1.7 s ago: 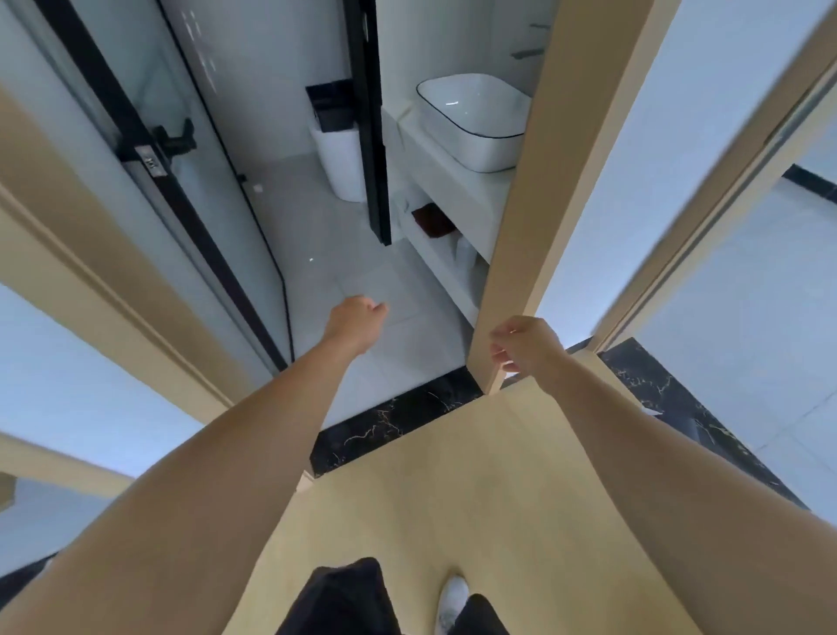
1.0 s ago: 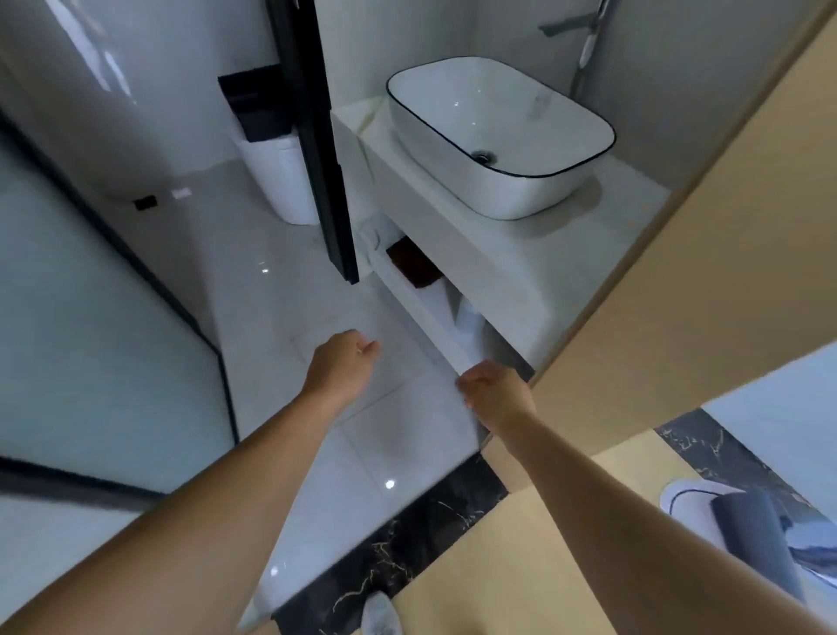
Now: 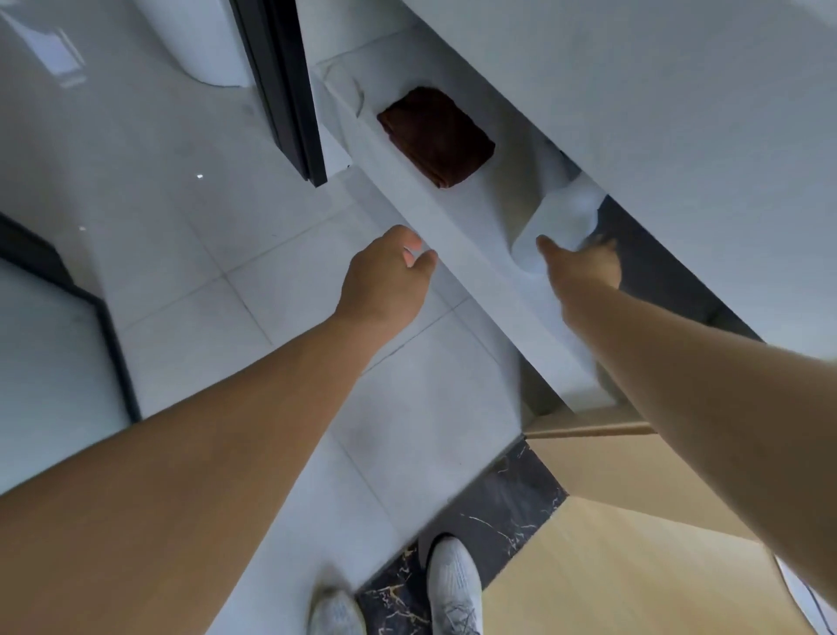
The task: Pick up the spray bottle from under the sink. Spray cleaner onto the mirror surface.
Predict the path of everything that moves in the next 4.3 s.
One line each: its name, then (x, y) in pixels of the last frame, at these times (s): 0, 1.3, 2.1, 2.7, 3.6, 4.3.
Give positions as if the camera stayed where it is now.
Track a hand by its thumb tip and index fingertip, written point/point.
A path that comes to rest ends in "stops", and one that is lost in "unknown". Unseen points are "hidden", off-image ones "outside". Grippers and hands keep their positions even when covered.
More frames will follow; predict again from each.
translucent white spray bottle with green collar: (558, 223) (522, 236) (484, 315) hidden hidden hidden
left hand: (430, 248)/(420, 242) (453, 224)/(440, 216) (429, 223)/(420, 211) unknown
right hand: (541, 236)/(604, 238) (520, 219)/(546, 201) (488, 298)/(499, 276) unknown

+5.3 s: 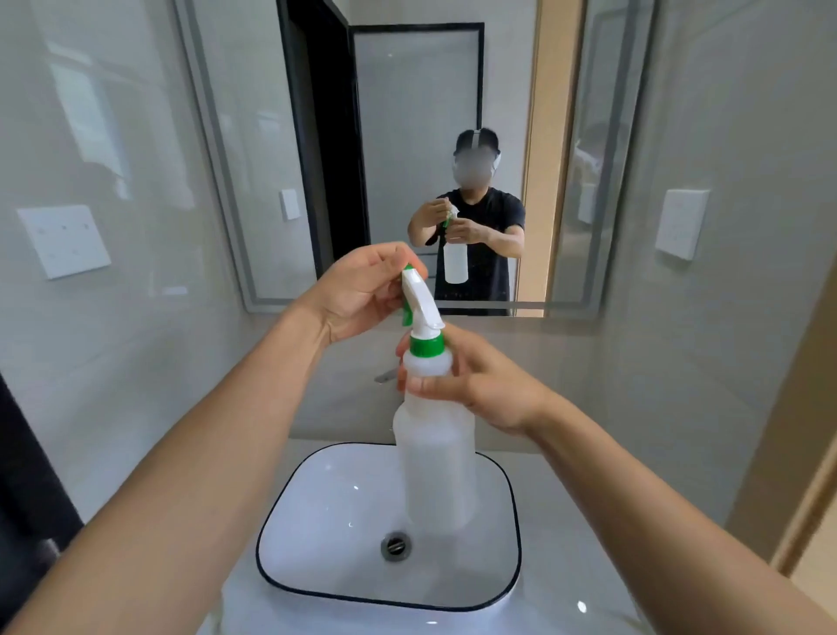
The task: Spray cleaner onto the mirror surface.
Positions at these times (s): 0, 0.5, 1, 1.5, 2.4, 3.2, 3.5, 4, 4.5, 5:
translucent white spray bottle with green collar: (433, 423) (390, 435) (400, 413) (404, 404) (402, 406) (398, 397) (382, 372) (337, 365) (337, 314) (322, 276)
left hand: (418, 251)/(424, 278) (379, 269)/(392, 285) (388, 255)/(396, 279) (383, 245)/(391, 262) (399, 244)/(378, 275) (372, 279)/(403, 284) (399, 324)/(390, 263) (357, 269)/(354, 236) (326, 218)/(325, 187) (342, 210)/(326, 192)
right hand: (409, 386)/(400, 355) (370, 400)/(368, 369) (373, 381)/(376, 355) (371, 372)/(373, 344) (372, 378)/(372, 351) (374, 360)/(370, 322) (359, 338)/(374, 312) (318, 321)/(322, 293) (309, 351)/(356, 272) (300, 318)/(323, 266)

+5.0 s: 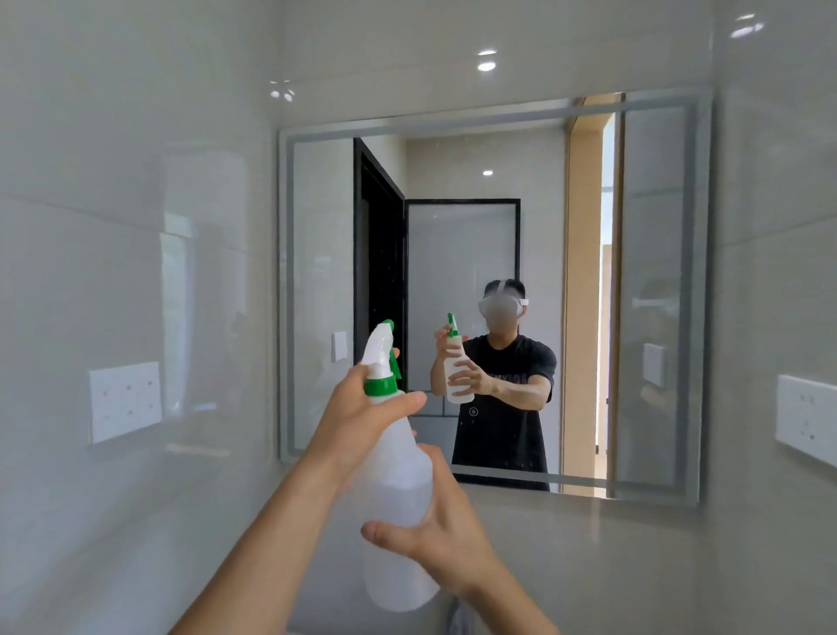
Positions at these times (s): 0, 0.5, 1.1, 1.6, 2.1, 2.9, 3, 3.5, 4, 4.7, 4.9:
translucent white spray bottle with green collar: (395, 474) (361, 415) (310, 425) (294, 416) (315, 448) (341, 465) stops
left hand: (428, 400)/(405, 371) (387, 365)/(378, 333) (325, 374)/(327, 342) (311, 367)/(299, 333) (301, 278)/(305, 316) (342, 322)/(349, 339) (345, 316)/(349, 341) (353, 319)/(346, 339) (346, 324)/(353, 345) (373, 398)/(361, 374) (370, 407)/(358, 381)
right hand: (364, 532)/(394, 456) (327, 466)/(368, 400) (276, 475)/(319, 413) (263, 475)/(302, 406) (292, 512)/(323, 440) (315, 527)/(343, 457) (317, 524)/(346, 456) (318, 530)/(347, 459) (316, 532)/(342, 461) (320, 527)/(347, 464) (320, 532)/(348, 468)

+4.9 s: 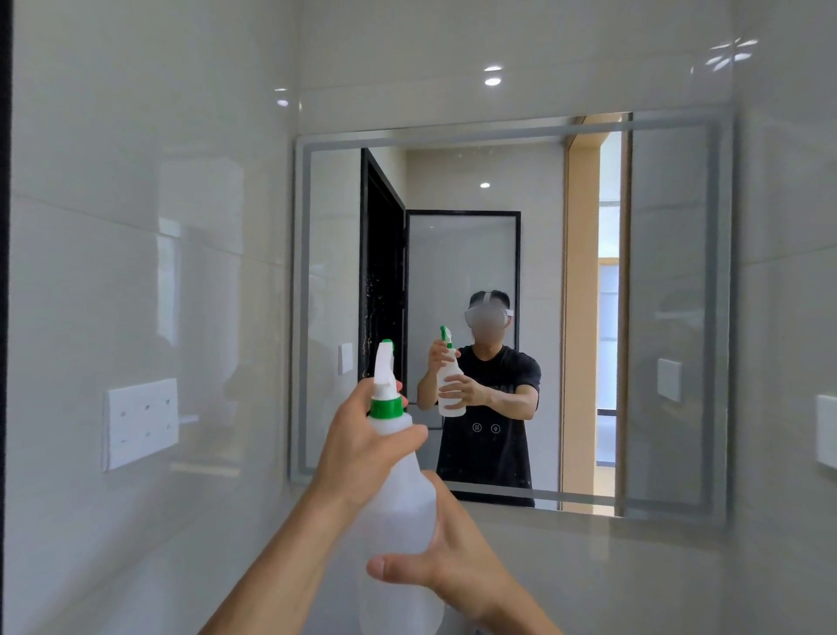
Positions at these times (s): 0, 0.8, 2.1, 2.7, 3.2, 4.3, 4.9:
translucent white spray bottle with green collar: (396, 498) (386, 531) (383, 500) (391, 450) (488, 397) (675, 457) (587, 542)
left hand: (425, 431)/(407, 402) (388, 359)/(398, 375) (394, 417)/(381, 385) (407, 361)/(393, 332) (497, 304)/(496, 296) (707, 357)/(698, 347) (604, 443)/(601, 427)
right hand: (375, 569)/(394, 495) (370, 616)/(379, 519) (364, 577)/(383, 492) (370, 520)/(388, 446) (462, 450)/(482, 384) (649, 516)/(668, 455) (565, 608)/(583, 529)

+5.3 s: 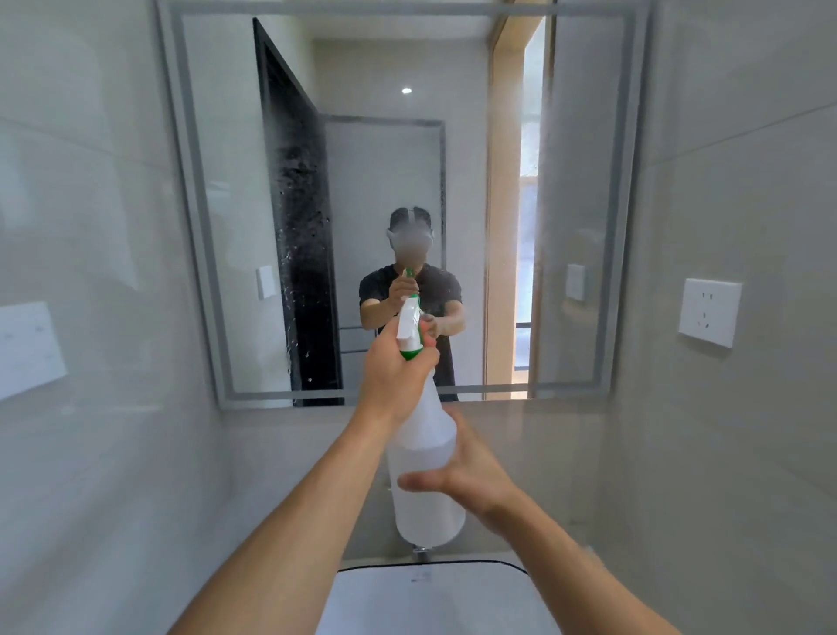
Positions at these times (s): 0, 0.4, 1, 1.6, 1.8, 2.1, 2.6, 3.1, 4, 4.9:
translucent white spray bottle with green collar: (421, 432) (344, 469) (204, 525) (236, 391) (249, 366) (254, 342) (249, 301) (291, 270) (511, 374) (504, 475)
left hand: (432, 349)/(435, 331) (346, 378)/(348, 370) (204, 433)/(202, 434) (231, 314)/(231, 309) (243, 288)/(240, 278) (243, 266)/(242, 257) (236, 222)/(234, 211) (286, 193)/(281, 183) (522, 307)/(523, 304) (514, 401)/(513, 401)
right hand: (403, 486)/(422, 422) (321, 527)/(347, 463) (176, 602)/(213, 525) (215, 449)/(242, 395) (231, 418)/(251, 367) (241, 393)/(258, 342) (237, 352)/(255, 301) (273, 320)/(296, 272) (487, 419)/(509, 372) (487, 518)/(504, 473)

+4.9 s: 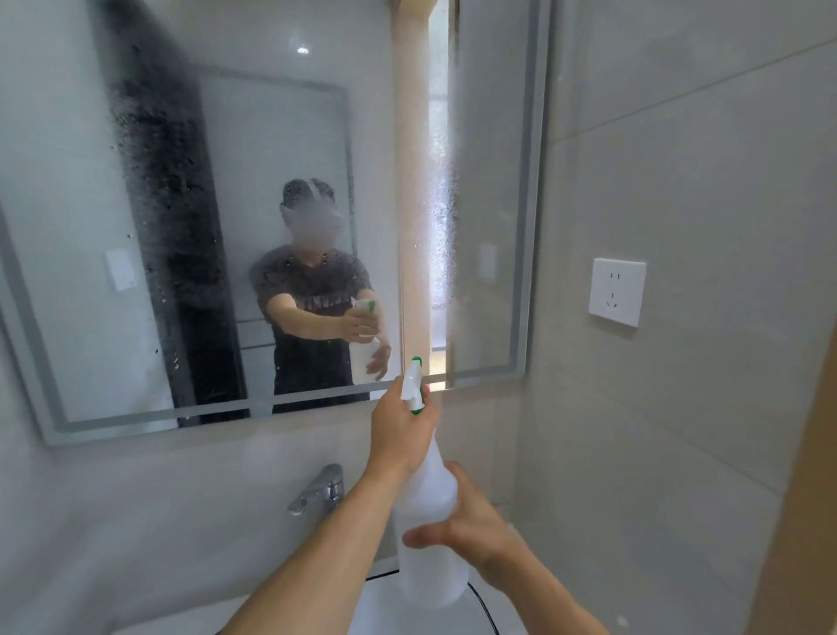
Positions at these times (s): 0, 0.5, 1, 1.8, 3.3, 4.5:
translucent white spray bottle with green collar: (425, 488) (312, 529) (201, 564) outside outside outside
left hand: (432, 402)/(431, 401) (310, 441)/(311, 428) (187, 456)/(185, 447) outside outside/(641, 614) outside
right hand: (408, 544)/(424, 484) (296, 598)/(314, 512) outside/(208, 550) outside/(20, 594) outside outside

